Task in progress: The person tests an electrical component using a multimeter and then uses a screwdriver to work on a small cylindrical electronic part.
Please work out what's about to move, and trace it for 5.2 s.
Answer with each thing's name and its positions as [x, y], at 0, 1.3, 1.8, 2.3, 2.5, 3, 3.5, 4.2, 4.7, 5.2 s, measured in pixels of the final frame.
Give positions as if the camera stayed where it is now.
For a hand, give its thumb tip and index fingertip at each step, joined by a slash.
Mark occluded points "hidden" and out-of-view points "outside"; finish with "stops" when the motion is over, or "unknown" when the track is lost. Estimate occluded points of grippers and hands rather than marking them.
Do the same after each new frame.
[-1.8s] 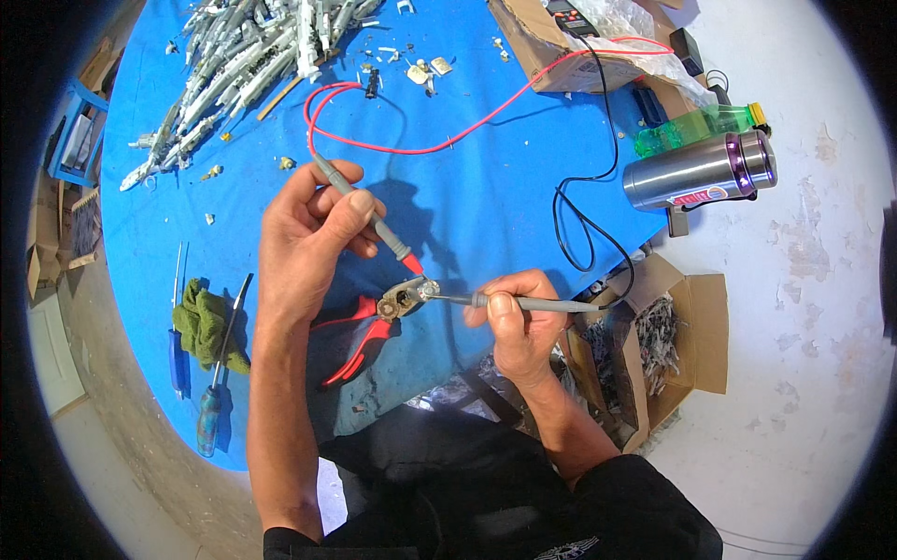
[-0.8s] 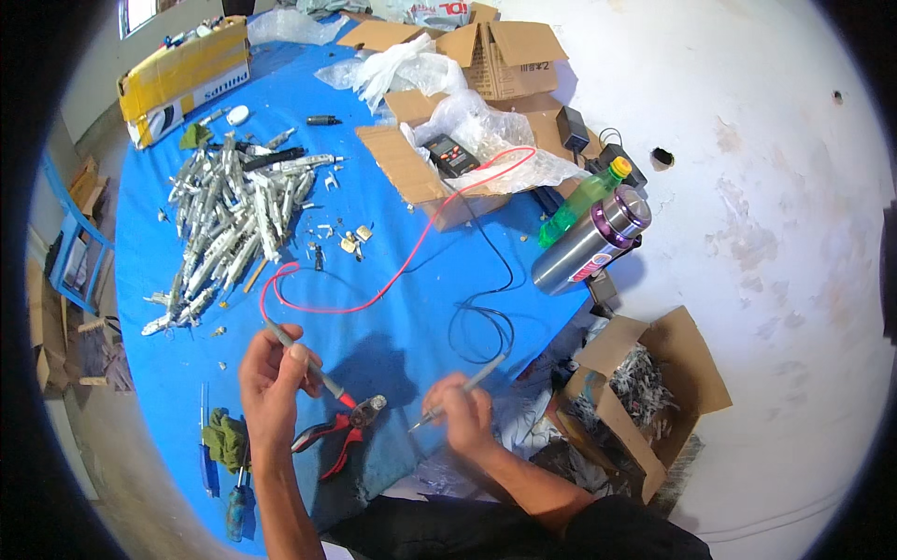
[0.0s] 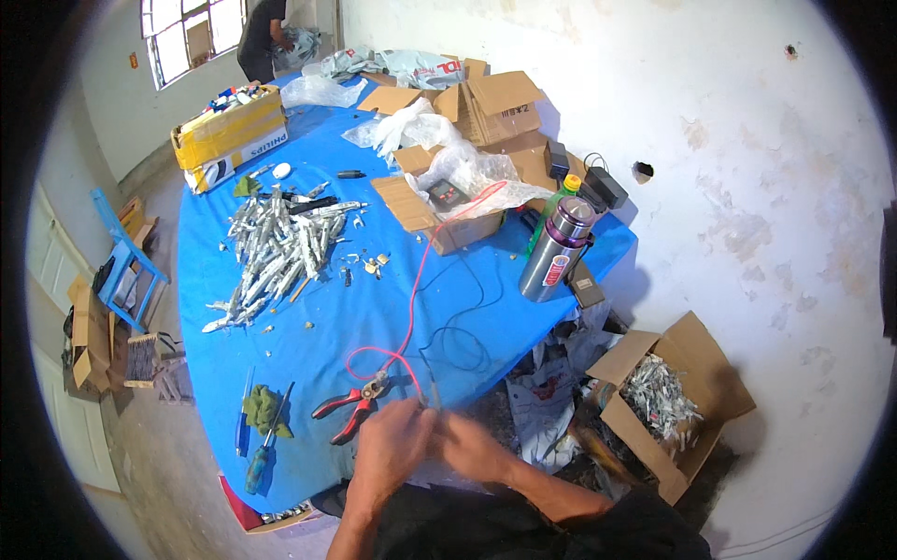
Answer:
grey test probe with red tip and lead: hidden [566, 307] [575, 285] [578, 223] [558, 142] [486, 134] [469, 170] [456, 179] [460, 158] [442, 201]
grey test probe with black lead: [433, 398] [586, 296] [599, 272] [604, 208] [583, 131] [492, 129] [476, 166] [465, 177] [468, 154] [457, 199]
black digital multimeter: [446, 196] [446, 196] [446, 196] [446, 196] [446, 196] [446, 196] [446, 196] [439, 194] [440, 166] [393, 189]
left hand: [426, 416]/[421, 406] [307, 454]/[307, 459] [307, 455]/[307, 460] [309, 457]/[307, 461] [310, 456]/[309, 460] [312, 460]/[310, 463] [315, 460]/[313, 463] [318, 462]/[315, 463] [320, 462]/[316, 463] [313, 456]/[309, 457]
right hand: [428, 433]/[418, 423] [569, 317]/[538, 304] [586, 295]/[552, 282] [584, 223]/[555, 211] [556, 136]/[536, 132] [473, 137]/[476, 140] [467, 188]/[481, 179] [454, 213]/[466, 189] [450, 186]/[475, 163] [404, 239]/[435, 196]

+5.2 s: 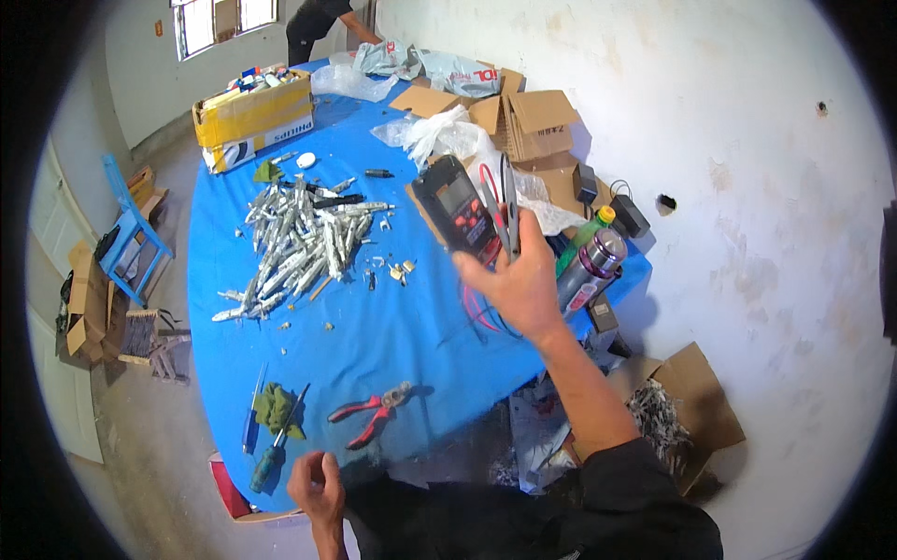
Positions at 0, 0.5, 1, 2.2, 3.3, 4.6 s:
grey test probe with red tip and lead: [498, 224] [504, 373] [544, 393] [507, 416] [501, 421] [494, 418]
grey test probe with black lead: [513, 224] [520, 366] [556, 391] [518, 415] [506, 418] [503, 415]
black digital multimeter: [458, 210] [481, 391] [467, 423] [478, 440] [470, 440] [460, 438]
left hand: [328, 458]/[323, 459] [475, 412]/[472, 381] [454, 424]/[470, 416] [462, 445]/[464, 424] [470, 463]/[450, 421] [463, 463]/[443, 421]
right hand: [457, 258]/[490, 217] [461, 413]/[504, 363] [520, 420]/[519, 398] [497, 436]/[501, 430] [477, 438]/[485, 424] [474, 441]/[480, 423]

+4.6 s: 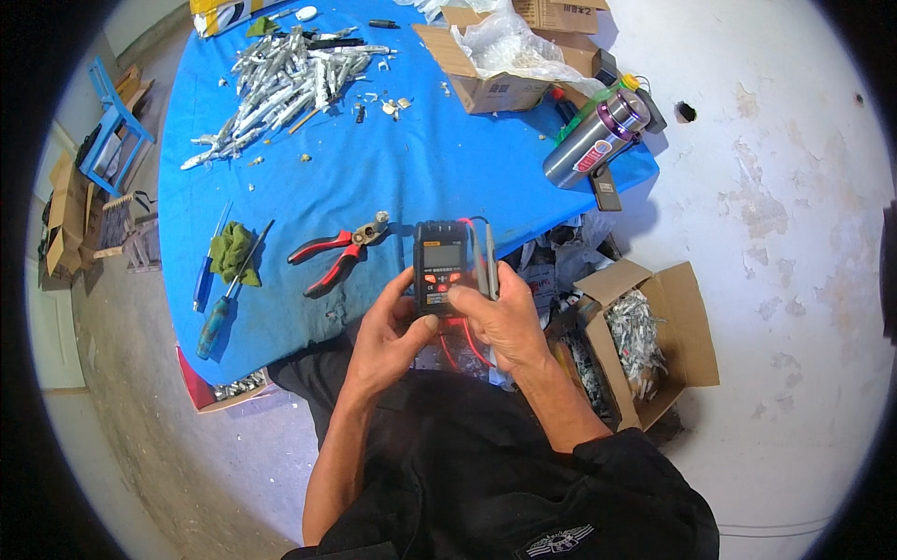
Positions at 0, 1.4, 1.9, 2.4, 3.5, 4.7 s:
grey test probe with red tip and lead: [481, 266] [477, 267] [476, 267] [475, 267] [548, 239] [540, 253]
grey test probe with black lead: [492, 263] [485, 263] [486, 263] [484, 263] [559, 236] [548, 249]
black digital multimeter: [442, 267] [442, 273] [441, 272] [440, 273] [412, 242] [405, 236]
left hand: [438, 319]/[419, 268] [432, 324]/[417, 272] [430, 323]/[416, 271] [431, 324]/[415, 272] [416, 298]/[400, 249] [409, 289]/[389, 243]
right hand: [454, 291]/[463, 273] [445, 292]/[456, 270] [445, 292]/[456, 272] [443, 293]/[454, 272] [545, 245]/[533, 250] [534, 248]/[529, 255]

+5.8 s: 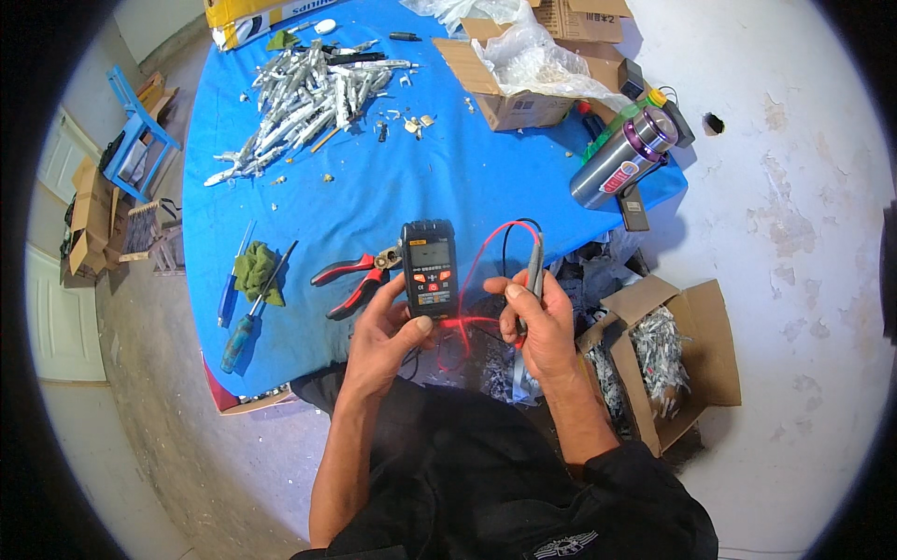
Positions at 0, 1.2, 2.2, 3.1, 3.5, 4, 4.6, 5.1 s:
grey test probe with red tip and lead: [530, 284] [492, 286] [486, 291] [516, 270] [560, 205] [593, 95] [565, 57] [568, 61]
grey test probe with black lead: [538, 281] [500, 282] [496, 286] [523, 267] [567, 204] [600, 99] [574, 56] [576, 60]
black digital multimeter: [430, 269] [442, 281] [447, 287] [465, 271] [519, 197] [536, 78] [532, 59] [531, 58]
left hand: [433, 320]/[416, 273] [439, 333]/[424, 284] [442, 339]/[426, 289] [445, 327]/[433, 285] [397, 321]/[387, 297] [360, 321]/[356, 311] [363, 331]/[358, 323] [359, 328]/[354, 322]
right hand: [512, 287]/[514, 284] [468, 305]/[476, 298] [453, 310]/[471, 301] [487, 287]/[499, 279] [531, 210]/[545, 206] [557, 93]/[570, 93] [539, 66]/[544, 69] [540, 68]/[552, 67]

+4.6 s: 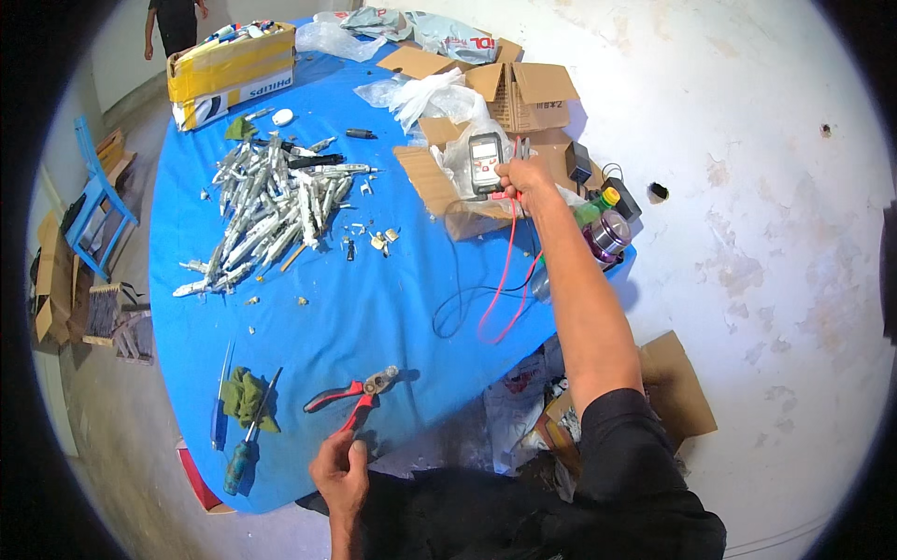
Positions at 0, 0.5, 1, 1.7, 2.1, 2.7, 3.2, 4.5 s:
grey test probe with red tip and lead: [519, 158] [522, 164] [535, 219] [457, 456] [437, 478] [427, 483] stops
grey test probe with black lead: [527, 157] [530, 162] [544, 219] [464, 452] [441, 473] [431, 477] stops
black digital multimeter: [486, 162] [487, 164] [482, 213] [401, 465] [390, 487] [387, 495] stops
left hand: [355, 446]/[349, 438] [353, 444]/[345, 438] [346, 440]/[343, 433] [414, 505]/[376, 468] [404, 523]/[374, 489] [395, 530]/[368, 495] [397, 526]/[371, 492] [391, 512]/[373, 489]
right hand: [494, 170]/[498, 173] [496, 174]/[507, 172] [500, 234]/[511, 225] [432, 480]/[444, 463] [417, 498]/[427, 484] [415, 499]/[420, 491] stops

